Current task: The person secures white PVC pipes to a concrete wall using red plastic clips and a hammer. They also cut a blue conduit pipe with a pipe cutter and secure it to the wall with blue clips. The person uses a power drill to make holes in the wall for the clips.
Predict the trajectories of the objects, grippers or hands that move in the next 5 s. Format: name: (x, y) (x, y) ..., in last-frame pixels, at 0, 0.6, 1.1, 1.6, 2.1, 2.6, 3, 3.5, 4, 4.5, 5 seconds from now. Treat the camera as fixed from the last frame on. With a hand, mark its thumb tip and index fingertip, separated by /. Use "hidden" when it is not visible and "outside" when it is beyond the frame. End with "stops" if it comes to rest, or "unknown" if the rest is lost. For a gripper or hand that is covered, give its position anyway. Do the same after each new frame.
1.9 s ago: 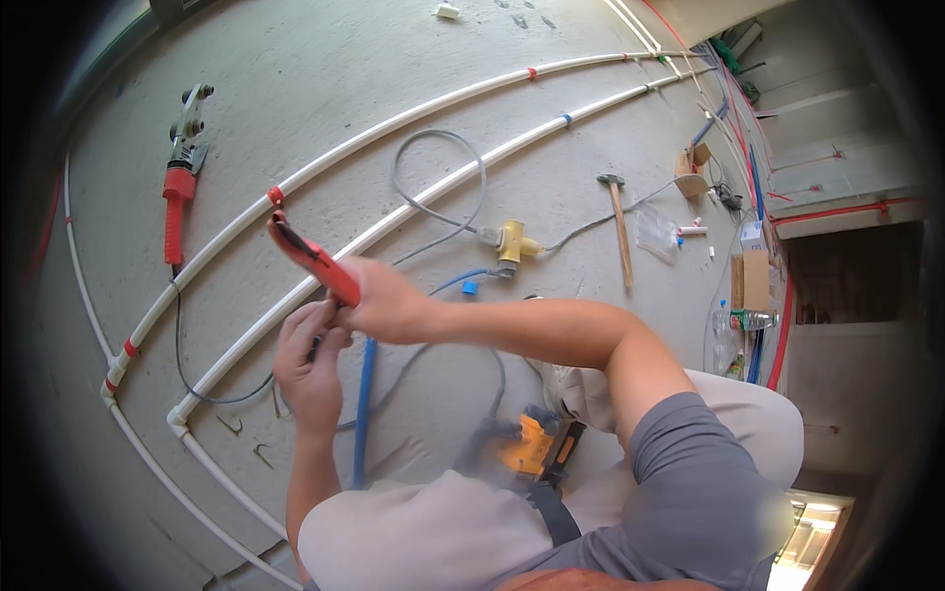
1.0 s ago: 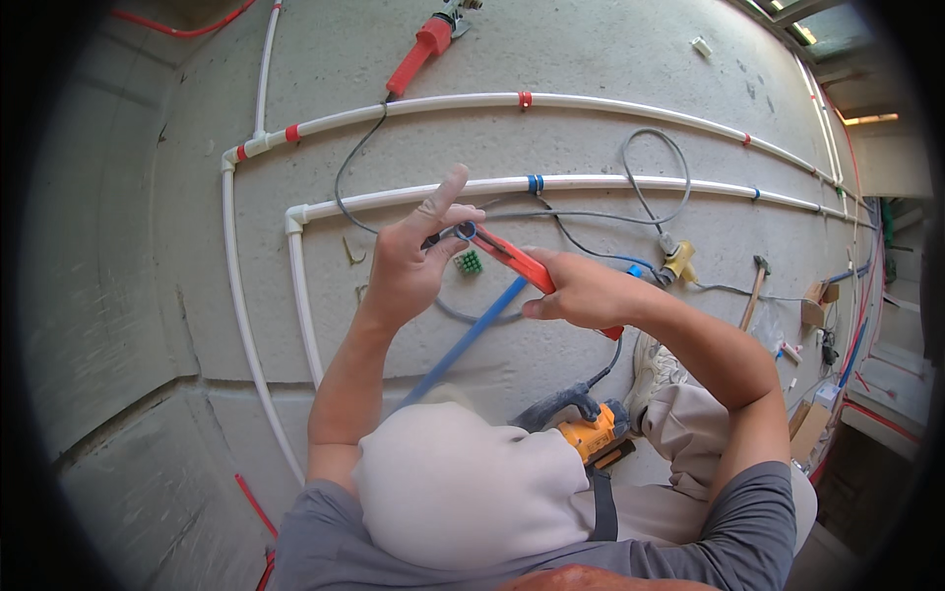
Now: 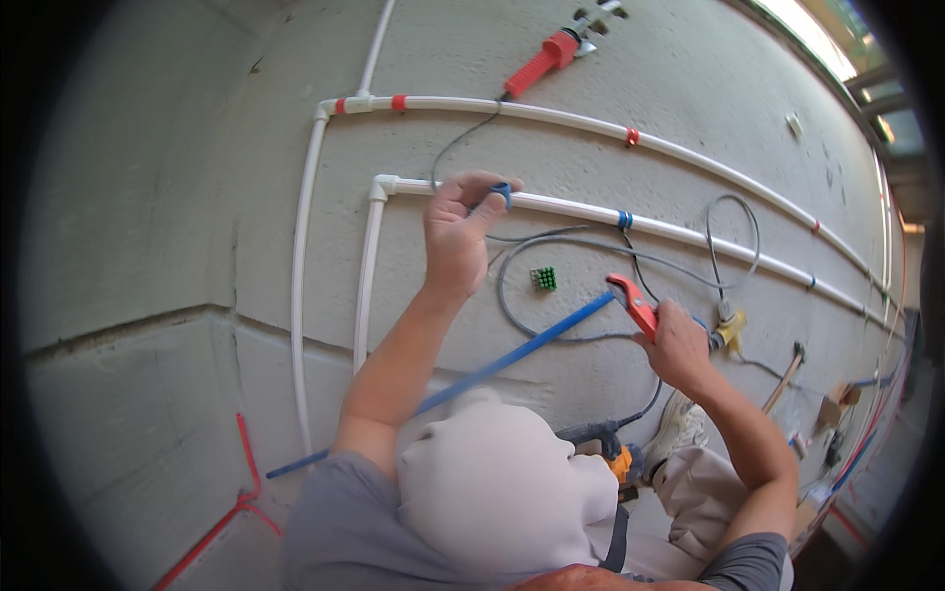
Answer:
red pipe cutter: (635, 306) (655, 311) stops
blue plastic ring clip: (502, 192) (580, 260) (584, 285) (570, 275) (498, 252) (414, 183) (418, 182) (413, 183) stops
blue plastic ring clip: hidden hidden hidden (543, 289) hidden hidden hidden hidden (489, 286) hidden hidden
metal hook nail: (432, 236) (432, 236) (432, 236) (432, 236) (432, 236) (432, 236) (432, 236) (432, 236) (432, 236) (444, 254) (456, 273)
left hand: (503, 200)/(501, 183) (566, 258)/(561, 255) (594, 295)/(570, 299) (568, 294)/(557, 262) (474, 247)/(474, 239) (420, 188)/(411, 186) (423, 190)/(414, 191) (409, 186)/(405, 182) (506, 290)/(501, 267) (424, 258)/(423, 229) (424, 245)/(429, 240)
right hand: (633, 347)/(655, 310) (592, 274)/(585, 254) (610, 290)/(606, 290) (593, 273)/(583, 280) (523, 256)/(513, 242) (457, 204)/(449, 193) (469, 205)/(464, 196) (508, 232)/(505, 226) (594, 275)/(588, 275) (629, 315)/(626, 313) (732, 311)/(734, 309)

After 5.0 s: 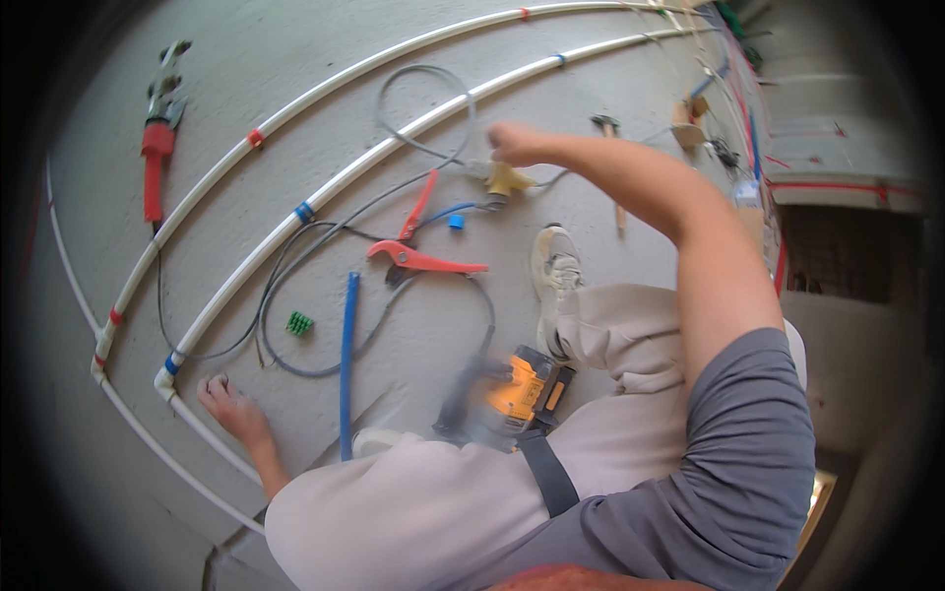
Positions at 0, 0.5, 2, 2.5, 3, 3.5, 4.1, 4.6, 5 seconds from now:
wooden-handled hammer: (613, 155) (613, 155) (613, 155) (613, 155) (613, 155) (613, 155) (615, 167) (531, 26) (221, 229)
metal hook nail: (251, 390) (270, 393) hidden hidden hidden (597, 95) (145, 330) (168, 420) (173, 370)
left hand: (226, 385)/(224, 379) (269, 393)/(264, 389) (246, 188)/(251, 180) (162, 237)/(164, 237) (353, 220)/(354, 234) (573, 121)/(574, 104) (144, 348)/(144, 362) (180, 416)/(184, 413) (182, 365)/(188, 365)
right hand: (495, 158)/(497, 154) (346, 305)/(330, 300) (690, 133)/(692, 128) (695, 160)/(693, 161) (662, 152)/(660, 152) (572, 118)/(566, 111) (613, 171)/(617, 163) (547, 53)/(536, 46) (279, 230)/(273, 219)

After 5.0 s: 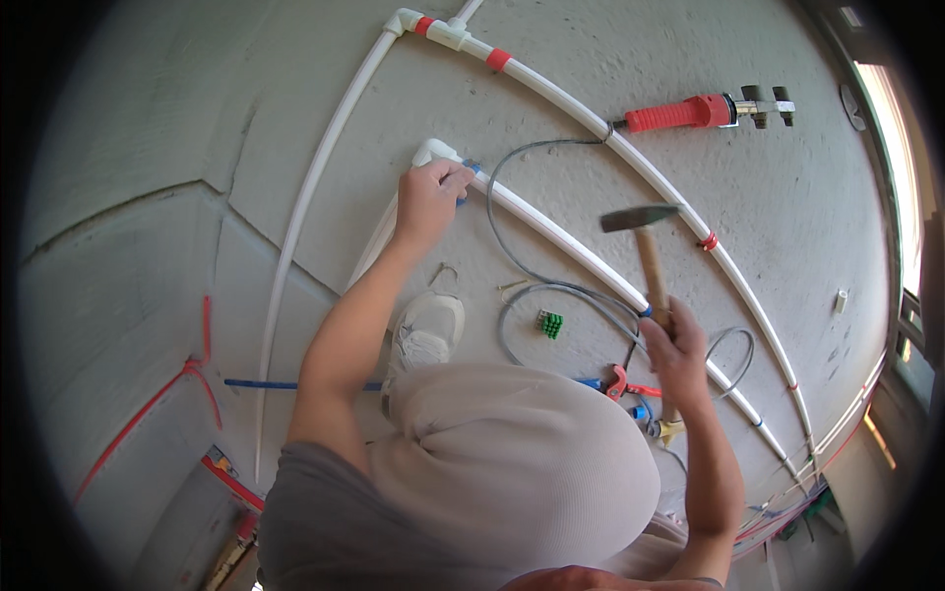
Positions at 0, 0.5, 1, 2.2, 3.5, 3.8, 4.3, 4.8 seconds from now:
wooden-handled hammer: (653, 273) (574, 251) (545, 215) (522, 200) (513, 193) (493, 202) (526, 194) (557, 200)
metal hook nail: hidden hidden hidden hidden hidden hidden (449, 81) (486, 55)
left hand: (466, 174)/(467, 179) (467, 175)/(470, 180) (473, 176)/(473, 181) (474, 174)/(471, 177) (476, 183)/(467, 180) (470, 180)/(467, 178) (441, 77)/(449, 70) (486, 67)/(480, 64)
right hand: (649, 325)/(652, 304) (572, 305)/(584, 275) (545, 273)/(559, 241) (531, 266)/(543, 220) (519, 255)/(536, 207) (511, 259)/(524, 210) (517, 249)/(542, 209) (538, 245)/(563, 219)

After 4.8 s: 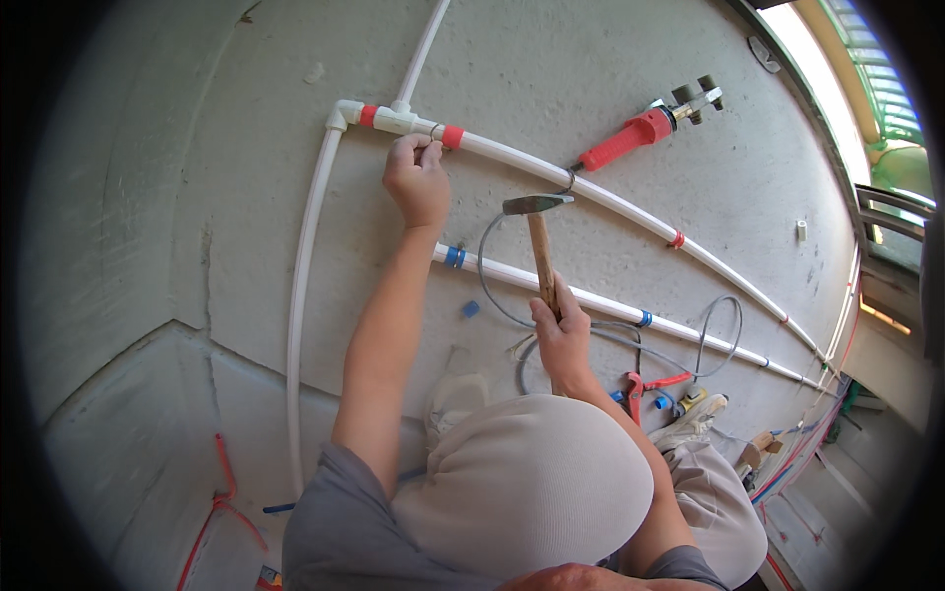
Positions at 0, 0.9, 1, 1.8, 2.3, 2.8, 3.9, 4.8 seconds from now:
wooden-handled hammer: (542, 257) (493, 177) (505, 166) (485, 178) (482, 167) (484, 173) (549, 251) (467, 87)
metal hook nail: (436, 133) (441, 143) (442, 144) hidden hidden hidden (456, 138) (456, 138)
left hand: (434, 142)/(429, 141) (444, 148)/(436, 139) (441, 149)/(435, 138) (399, 110)/(387, 95) (401, 112)/(394, 100) (405, 133)/(399, 116) (359, 204)/(361, 198) (336, 73)/(342, 70)
right hand: (535, 301)/(548, 269) (508, 235)/(515, 180) (517, 233)/(528, 178) (509, 236)/(510, 185) (514, 228)/(509, 176) (519, 228)/(512, 180) (554, 303)/(561, 264) (469, 132)/(476, 111)

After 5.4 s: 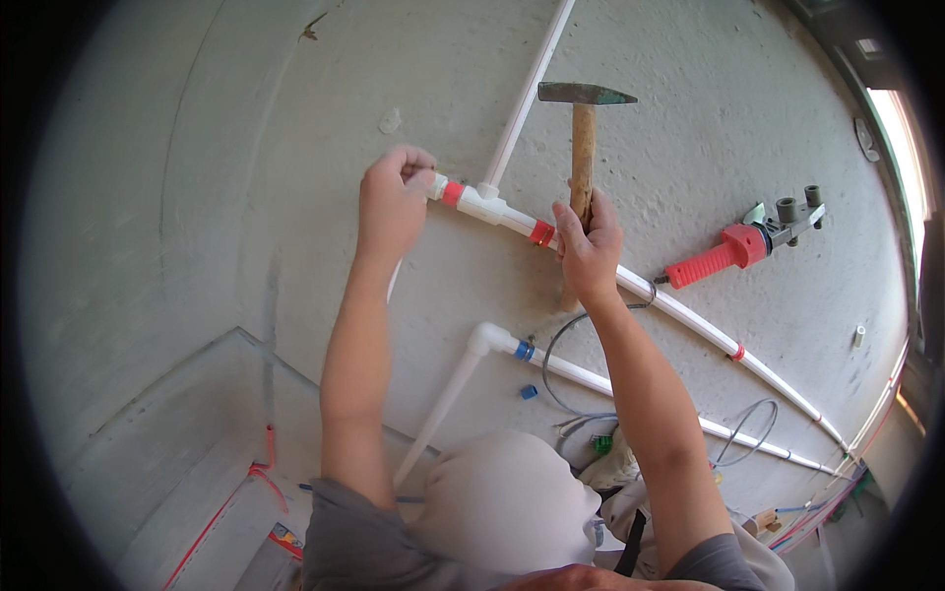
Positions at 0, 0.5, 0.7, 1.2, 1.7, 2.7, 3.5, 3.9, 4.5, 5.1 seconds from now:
wooden-handled hammer: (583, 160) (581, 159) (583, 159) (584, 156) (525, 200) (515, 205) (494, 213) (502, 198) (586, 231) (668, 269)
metal hook nail: (434, 171) (450, 180) (453, 178) (452, 179) (452, 188) (455, 191) (455, 191) (455, 191) (455, 191) hidden
left hand: (425, 171)/(428, 164) (436, 182)/(437, 173) (436, 180)/(438, 173) (443, 180)/(444, 173) (448, 190)/(445, 181) (437, 183)/(428, 165) (437, 188)/(430, 165) (437, 190)/(431, 166) (542, 384)/(549, 383) (536, 334)/(537, 330)
right hand: (560, 209)/(567, 198) (560, 209)/(566, 196) (561, 209)/(566, 195) (561, 206)/(569, 191) (548, 263)/(550, 219) (521, 270)/(524, 212) (521, 268)/(521, 213) (523, 266)/(524, 215) (727, 318)/(746, 263) (658, 320)/(671, 288)

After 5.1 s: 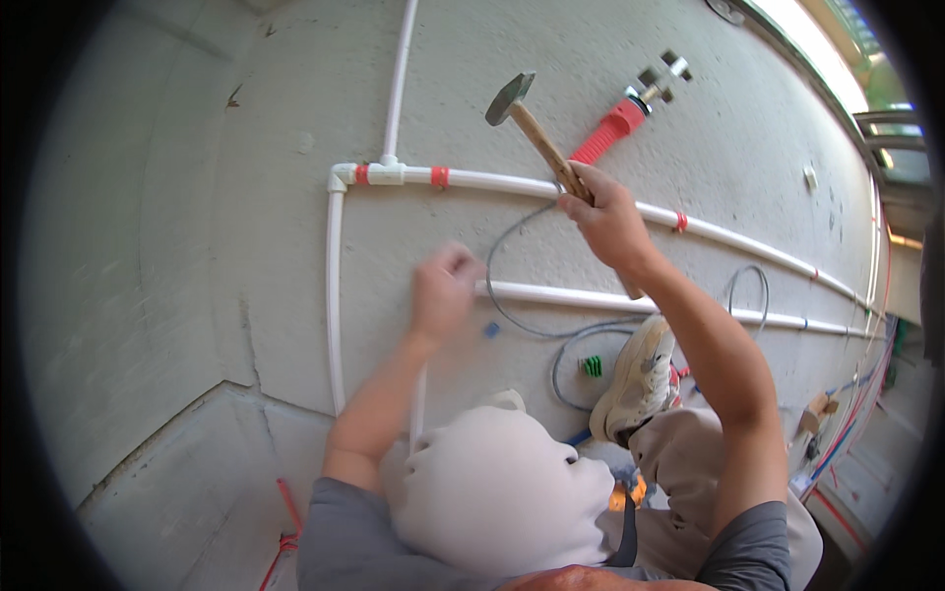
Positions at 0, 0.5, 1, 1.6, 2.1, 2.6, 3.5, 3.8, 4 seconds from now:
wooden-handled hammer: (549, 152) (487, 82) (487, 86) (480, 85) (463, 107) (499, 61) (395, 15) outside outside
metal hook nail: hidden hidden hidden hidden hidden hidden (382, 24) (400, 15) (397, 12)
left hand: (472, 268)/(472, 265) (416, 140)/(416, 136) (539, 361)/(541, 358) (515, 342)/(512, 330) (442, 350)/(439, 337) (331, 88)/(326, 90) (384, 26)/(380, 24) (389, 24)/(388, 20) (397, 10)/(398, 8)
right hand: (562, 196)/(563, 169) (472, 97)/(475, 101) (468, 105)/(475, 110) (464, 110)/(477, 109) (456, 125)/(471, 113) (495, 77)/(500, 77) (401, 32)/(411, 22) (412, 6)/(428, 6) outside/(423, 3)

